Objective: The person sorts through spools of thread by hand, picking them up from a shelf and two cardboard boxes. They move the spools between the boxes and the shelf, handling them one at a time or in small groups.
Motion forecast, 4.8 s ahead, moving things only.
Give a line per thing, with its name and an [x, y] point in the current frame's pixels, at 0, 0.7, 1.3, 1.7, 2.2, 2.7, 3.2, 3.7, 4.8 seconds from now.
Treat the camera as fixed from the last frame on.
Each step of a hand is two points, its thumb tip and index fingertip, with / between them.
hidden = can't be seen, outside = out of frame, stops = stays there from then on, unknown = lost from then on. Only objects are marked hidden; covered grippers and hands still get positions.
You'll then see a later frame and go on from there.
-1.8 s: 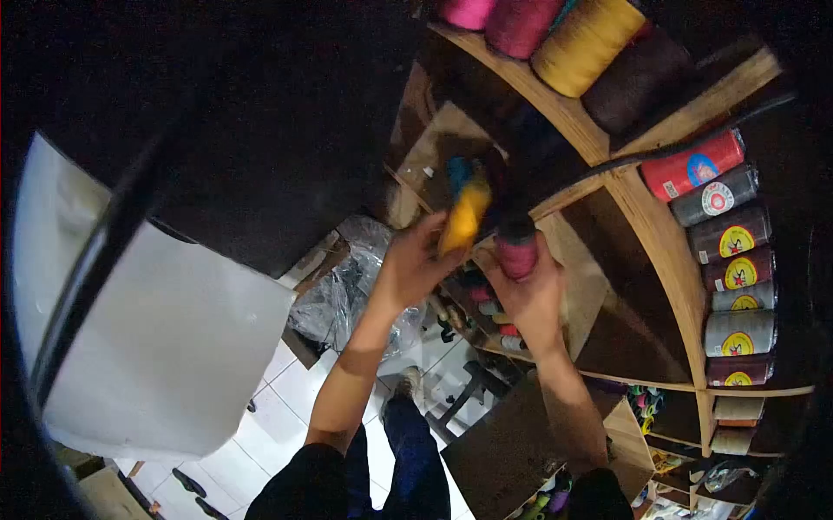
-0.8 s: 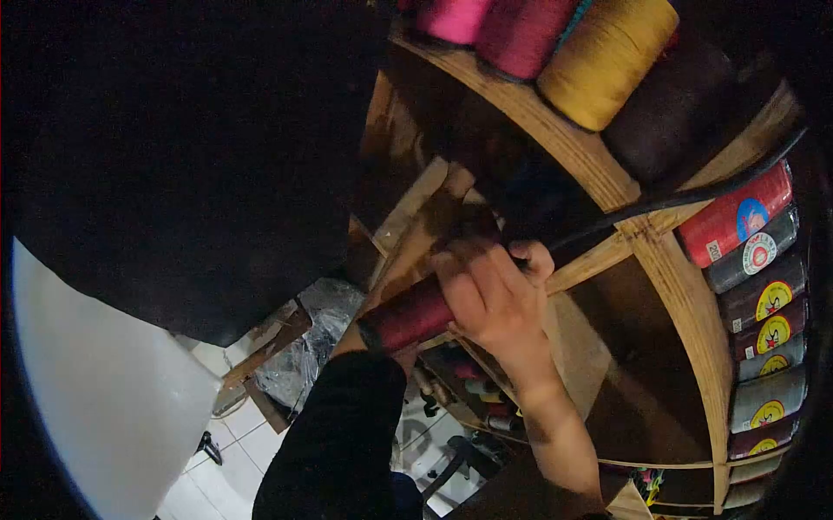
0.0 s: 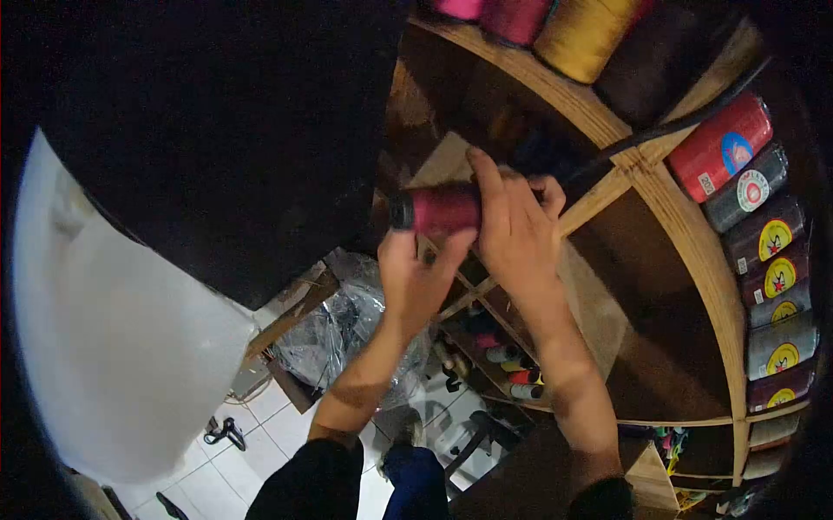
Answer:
teal thread spool: [464, 193] [464, 193] [464, 193] [457, 202] [457, 112] [464, 111] [473, 108] [485, 105] [485, 105]
black cable: [631, 142] [628, 151] [635, 146] [630, 145] [633, 152] [642, 165] [641, 162] [642, 166] [637, 152]
left hand: [462, 236]/[446, 207] [490, 103]/[482, 90] [457, 123]/[449, 120] [473, 219]/[462, 205] [464, 121]/[452, 115] [474, 105]/[463, 99] [476, 96]/[467, 91] [472, 112]/[464, 107] [465, 123]/[459, 120]
right hand: [480, 201]/[478, 156] [470, 228]/[467, 221] [469, 232]/[465, 218] [466, 254]/[461, 216] [468, 242]/[470, 232] [470, 247]/[463, 220] [473, 246]/[472, 238] [469, 239]/[469, 233] [470, 236]/[466, 226]

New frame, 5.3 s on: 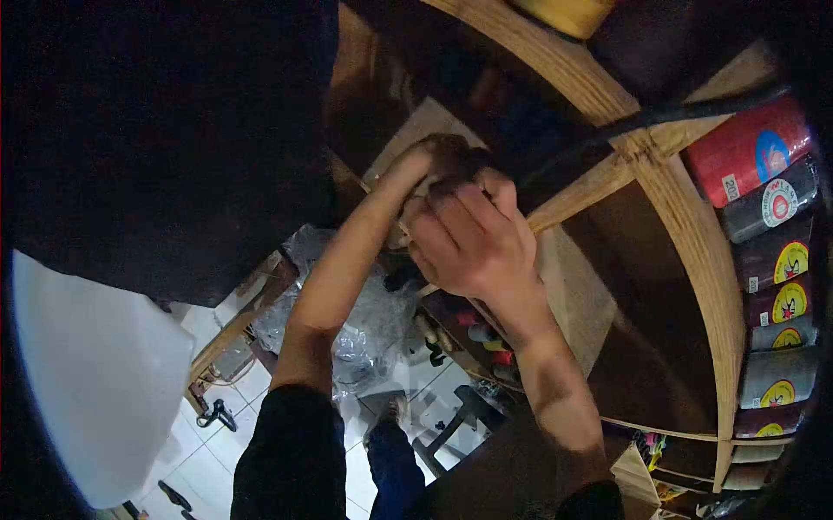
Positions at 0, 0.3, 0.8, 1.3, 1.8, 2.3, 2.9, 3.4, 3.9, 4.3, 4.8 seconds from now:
dark red thread spool: [476, 164] [476, 164] [476, 164] [476, 164] [474, 142] [456, 113] hidden hidden hidden hidden hidden
black cable: [629, 125] [636, 125] [639, 141] [639, 150] [639, 148] [640, 152] [642, 154] [642, 150] [633, 134] [614, 110] hidden
left hand: [468, 150]/[464, 149] [467, 175]/[464, 156] [438, 59]/[431, 50] [438, 67]/[433, 66] [474, 140]/[463, 142] [454, 109]/[445, 109] [452, 76]/[451, 70] [459, 73]/[463, 60] [451, 86]/[460, 68] [382, 203]/[394, 205] outside
right hand: [427, 232]/[424, 221] [425, 232]/[422, 219] [427, 238]/[423, 221] [422, 232]/[420, 214] [423, 233]/[422, 219] [421, 232]/[422, 220] [421, 237]/[419, 215] [421, 231]/[421, 218] [429, 229]/[433, 226] [420, 229]/[432, 219] [599, 515]/[604, 501]

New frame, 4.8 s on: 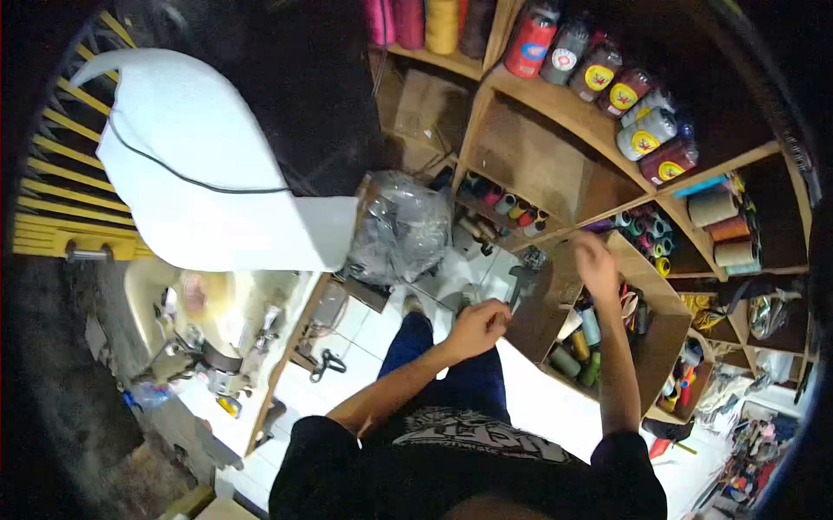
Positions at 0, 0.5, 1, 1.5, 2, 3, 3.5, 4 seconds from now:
pale blue-grey thread spool: [590, 325] [590, 325] [590, 325] [594, 324] [599, 352] [588, 353] [612, 366] [643, 376]
green thread spool: hidden hidden [622, 340] [622, 340] [622, 340] [608, 342] [635, 336] [665, 343]
purple thread spool: hidden hidden [612, 358] [612, 358] hidden hidden [624, 366] [648, 371]
left hand: [501, 322]/[506, 316] [500, 322]/[514, 315] [598, 343]/[604, 342] [589, 358]/[593, 350] [611, 338]/[605, 332] [601, 339]/[593, 330] [622, 361]/[618, 339] [641, 374]/[656, 349]
right hand: [579, 248]/[578, 238] [592, 351]/[588, 352] [600, 355]/[606, 347] [590, 334]/[597, 329] [610, 357]/[631, 339] [591, 366]/[619, 337] [641, 357]/[625, 343] [682, 358]/[655, 336]

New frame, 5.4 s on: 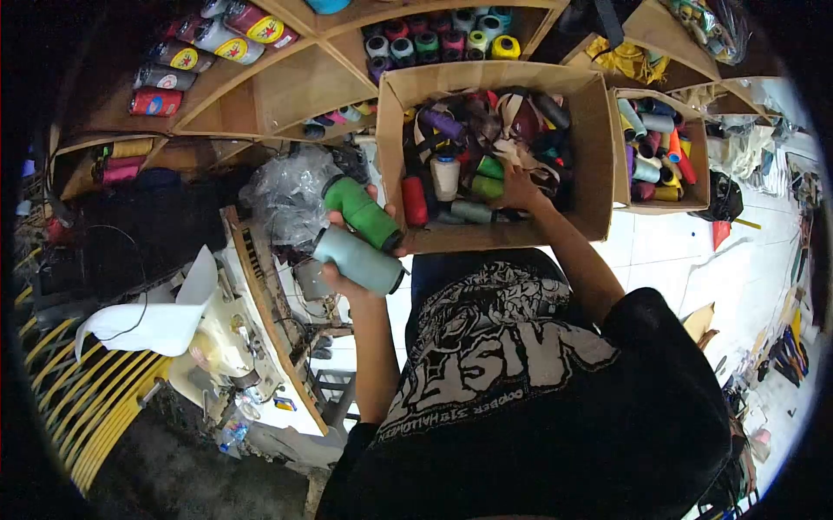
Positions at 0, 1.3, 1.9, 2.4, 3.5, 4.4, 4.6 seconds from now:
pale blue-grey thread spool: [359, 260] [378, 260] [370, 269] [350, 260] [210, 175] [222, 144] [227, 137]
green thread spool: [362, 213] [383, 221] [370, 233] [326, 225] hidden [207, 139] [213, 132]
lime green thread spool: [488, 187] [474, 208] [500, 185] [386, 227] [205, 163] [228, 144] [228, 144]
emerald green thread spool: [491, 168] [470, 193] [512, 157] [388, 182] [192, 151] [205, 109] hidden
left hand: [324, 269]/[332, 214] [348, 264]/[361, 213] [342, 272]/[353, 224] [342, 274]/[315, 200] [195, 170]/[201, 158] [220, 138]/[211, 144] [224, 131]/[219, 135]
right hand: [492, 207]/[503, 160] [485, 220]/[483, 170] [499, 193]/[504, 151] [389, 248]/[370, 172] [197, 172]/[190, 138] [187, 107]/[198, 101] [195, 92]/[202, 74]

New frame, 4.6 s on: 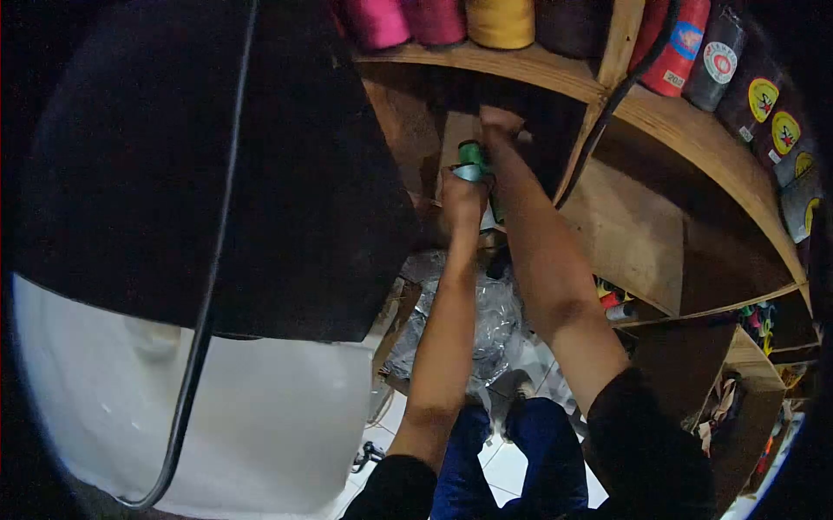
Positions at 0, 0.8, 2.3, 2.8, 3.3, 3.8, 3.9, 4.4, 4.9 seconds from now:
green thread spool: [471, 156] [469, 153] hidden [450, 167] stops
lime green thread spool: [496, 204] hidden [496, 172] [495, 168] [493, 164] [498, 122] [503, 118] hidden hidden
left hand: [481, 172]/[459, 168] [475, 175]/[456, 169] [486, 82]/[478, 71] [504, 88]/[499, 80] [450, 138]/[439, 129] [502, 142]/[491, 121] [517, 124]/[505, 110] [529, 123]/[520, 102] [531, 120]/[515, 111]
right hand: [485, 84]/[506, 76] [467, 94]/[478, 84] [490, 178]/[502, 158] [476, 195]/[477, 182] [483, 190]/[495, 156] [504, 156]/[519, 143] [501, 176]/[515, 164] [519, 229]/[522, 208] [525, 237]/[520, 219]

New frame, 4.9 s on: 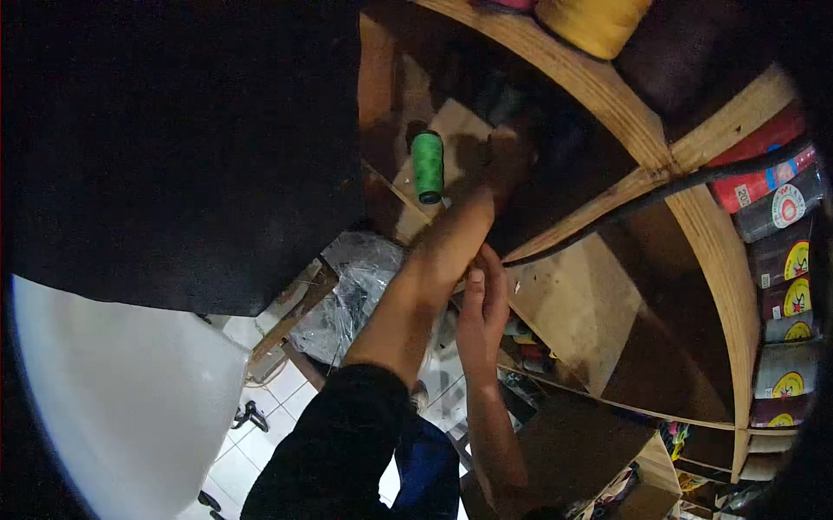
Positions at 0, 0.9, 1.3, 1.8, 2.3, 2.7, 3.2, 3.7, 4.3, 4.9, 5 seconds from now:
left hand: [535, 146]/[522, 130] [530, 130]/[531, 103] [563, 126]/[558, 109] [519, 154]/[509, 145] [541, 165]/[543, 169] [534, 169]/[531, 171] [526, 170]/[524, 172] [523, 163]/[521, 161] outside outside outside
right hand: [478, 273]/[481, 248] [427, 249]/[440, 227] [412, 242]/[422, 220] [427, 239]/[429, 226] [440, 239]/[435, 228] [430, 240]/[428, 225] [428, 243]/[428, 226] [431, 245]/[433, 220] [538, 512]/[543, 497] outside outside/[561, 515]

